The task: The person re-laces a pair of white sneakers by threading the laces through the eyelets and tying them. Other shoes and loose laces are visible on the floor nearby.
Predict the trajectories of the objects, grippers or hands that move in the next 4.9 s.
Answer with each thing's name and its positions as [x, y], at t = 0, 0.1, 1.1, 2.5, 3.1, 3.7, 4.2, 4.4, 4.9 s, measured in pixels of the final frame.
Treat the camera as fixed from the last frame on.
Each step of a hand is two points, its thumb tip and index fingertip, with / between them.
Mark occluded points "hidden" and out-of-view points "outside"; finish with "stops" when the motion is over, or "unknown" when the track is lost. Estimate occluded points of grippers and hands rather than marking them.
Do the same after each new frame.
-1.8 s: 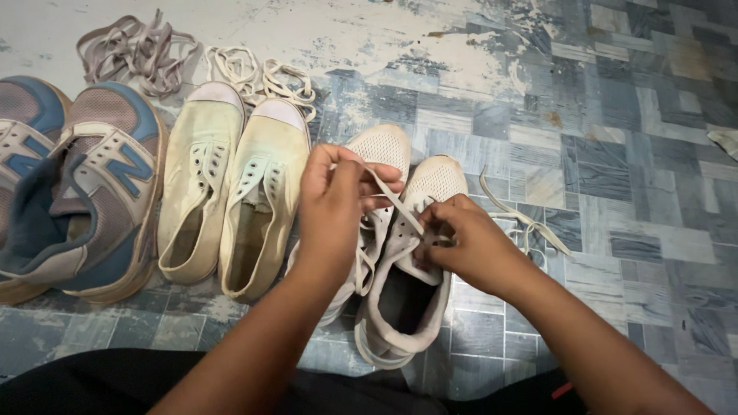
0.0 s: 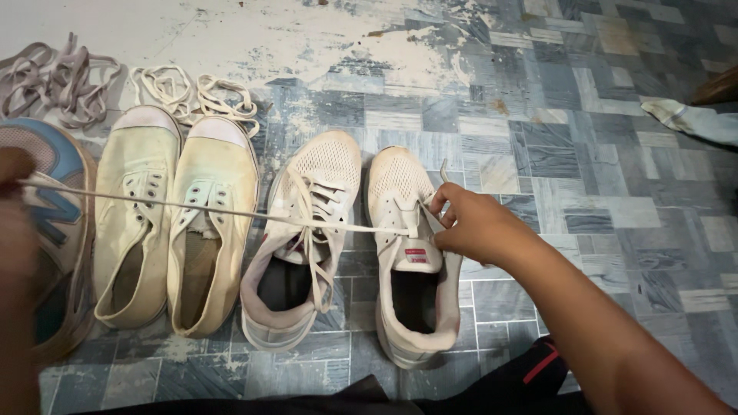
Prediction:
white mesh sneaker: [412, 254] [411, 254] [415, 256] [414, 256] [414, 257] [417, 258] [403, 260] [403, 260] [397, 256]
white shoelace: hidden [288, 235] [447, 259] [394, 256] [389, 252] [392, 250] [389, 242] [383, 241] [367, 229]
right hand: [438, 243]/[437, 212] [427, 235]/[431, 213] [409, 196]/[403, 207] [403, 265]/[411, 273] [398, 259]/[405, 267] [402, 256]/[407, 239] [401, 243]/[393, 240] [387, 243]/[389, 238] [389, 248]/[399, 240]

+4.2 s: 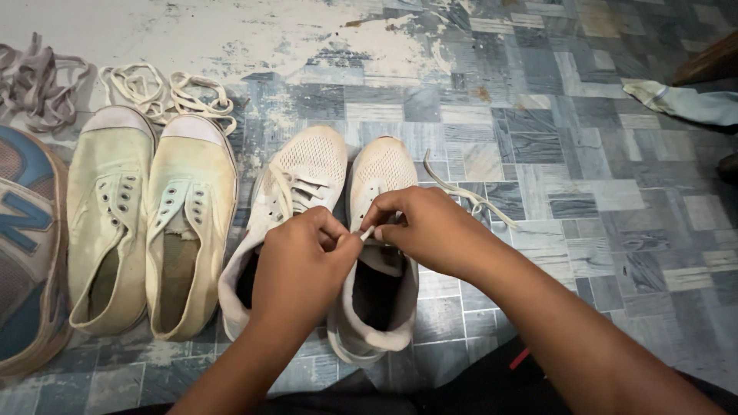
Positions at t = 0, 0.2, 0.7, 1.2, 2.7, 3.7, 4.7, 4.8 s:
white shoelace: [367, 234] [361, 233] [343, 222] [335, 207] [322, 225] [353, 231] [353, 242] [351, 241]
left hand: [353, 240]/[342, 246] [356, 237]/[342, 246] [310, 202]/[307, 215] [289, 167]/[296, 174] [34, 131]/[35, 109] [345, 233]/[343, 234] [351, 245]/[339, 246] [349, 244]/[340, 244]
right hand: [378, 235]/[369, 232] [362, 235]/[365, 230] [365, 240]/[375, 231] [368, 235]/[360, 212] [383, 231]/[360, 233] [380, 229]/[367, 226] [368, 245]/[363, 241] [367, 245]/[362, 241]

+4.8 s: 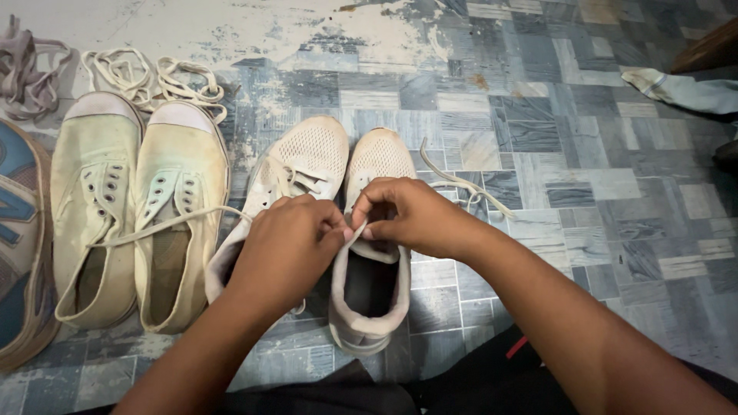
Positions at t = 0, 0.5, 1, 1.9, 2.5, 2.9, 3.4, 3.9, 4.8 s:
white mesh sneaker: [374, 242] [376, 243] [377, 245] [378, 244] [381, 243] [373, 243] [371, 256] [370, 260] [368, 268]
white shoelace: [348, 232] [349, 233] [333, 241] [304, 233] [304, 233] [385, 189] [392, 193] [397, 199] [353, 222]
left hand: [347, 234]/[338, 235] [345, 241]/[346, 233] [317, 246]/[307, 252] [108, 200]/[100, 183] [354, 262]/[366, 202] [359, 271]/[362, 233] [362, 281]/[365, 246] [360, 281]/[362, 250] [356, 222]/[350, 218]
right hand: [365, 236]/[360, 232] [365, 239]/[361, 232] [367, 239]/[354, 237] [385, 225]/[356, 210] [382, 241]/[398, 179] [380, 223]/[380, 174] [402, 215]/[385, 173] [384, 211]/[393, 201] [350, 221]/[354, 237]

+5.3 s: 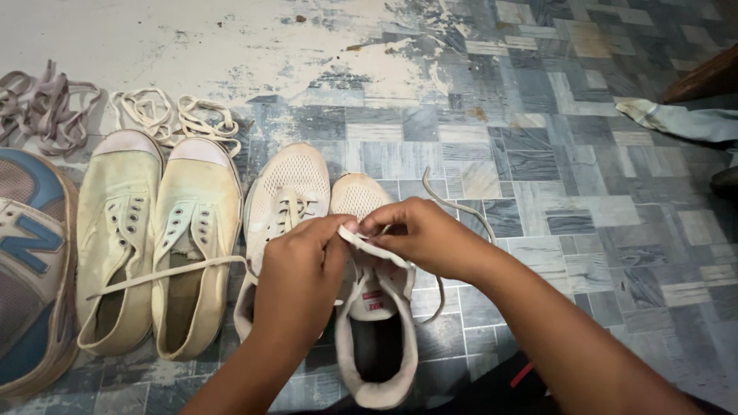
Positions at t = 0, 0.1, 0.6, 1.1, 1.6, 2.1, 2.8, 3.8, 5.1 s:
white shoelace: [369, 247] [361, 244] [350, 232] [328, 211] [334, 224] [336, 232] [303, 197] [328, 210] [319, 212]
left hand: [339, 233]/[350, 217] [333, 228]/[342, 215] [323, 214]/[335, 206] [252, 177]/[274, 173] [321, 209]/[335, 201] [334, 213]/[343, 207] [180, 145]/[216, 156] [267, 183]/[290, 183] [289, 198]/[314, 194]
right hand: [362, 244]/[353, 245] [367, 241]/[364, 242] [376, 229]/[378, 237] [387, 217]/[393, 226] [357, 224]/[337, 219] [348, 226]/[341, 233] [436, 193]/[441, 206] [379, 215]/[377, 221] [352, 221]/[349, 239]

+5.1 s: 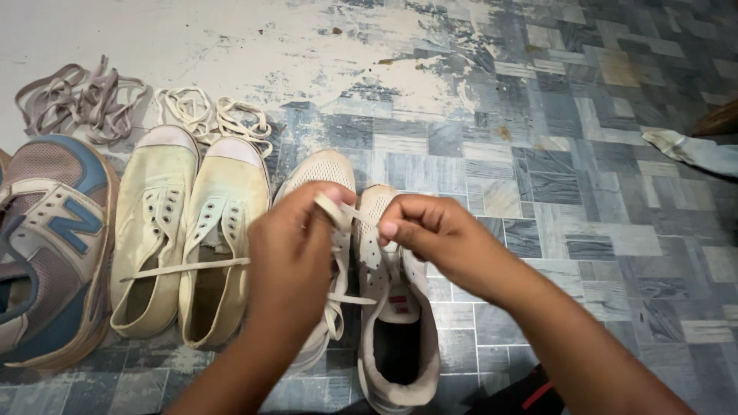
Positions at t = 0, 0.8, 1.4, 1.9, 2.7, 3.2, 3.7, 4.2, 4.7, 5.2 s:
white shoelace: [359, 216] [359, 179] [400, 226] [375, 234] [377, 230] [369, 229] [372, 238] [378, 248] [373, 243] [372, 246]
left hand: [331, 200]/[354, 198] [237, 141]/[262, 148] [289, 198]/[292, 196] [365, 237]/[362, 233] [366, 230]/[363, 221] [361, 228]/[362, 229] [361, 238]/[356, 237] [363, 250]/[355, 244] [356, 248]/[348, 242] [357, 244]/[351, 222]
right hand: [385, 227]/[380, 244] [460, 196]/[464, 216] [457, 193]/[467, 175] [381, 238]/[377, 237] [391, 212]/[410, 222] [379, 272]/[399, 268] [382, 265]/[376, 257] [384, 265]/[377, 252] [380, 265]/[382, 257] [376, 268]/[376, 258]

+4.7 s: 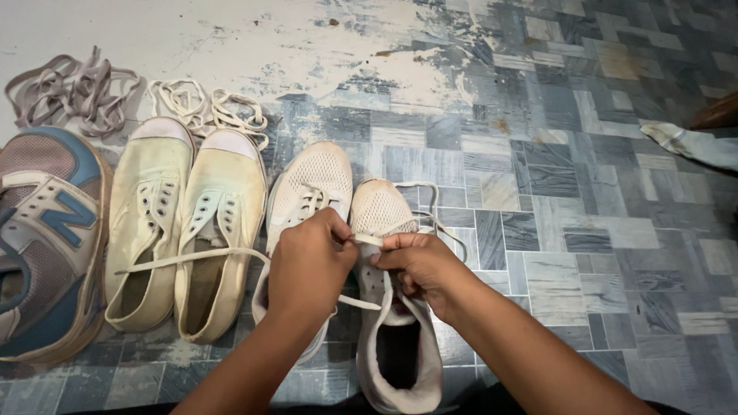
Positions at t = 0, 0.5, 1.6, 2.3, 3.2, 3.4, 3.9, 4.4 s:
left hand: [351, 245]/[343, 239] [352, 241]/[345, 219] [343, 240]/[340, 225] [349, 239]/[335, 230] [353, 238]/[345, 220] [351, 236]/[343, 217] [354, 238]/[344, 220] [358, 246]/[355, 219]
right hand: [375, 261]/[377, 254] [371, 265]/[371, 255] [384, 258]/[375, 251] [378, 254]/[378, 254] [382, 257]/[377, 254] [385, 256]/[381, 252] [384, 257]/[380, 249] [391, 254]/[386, 250]

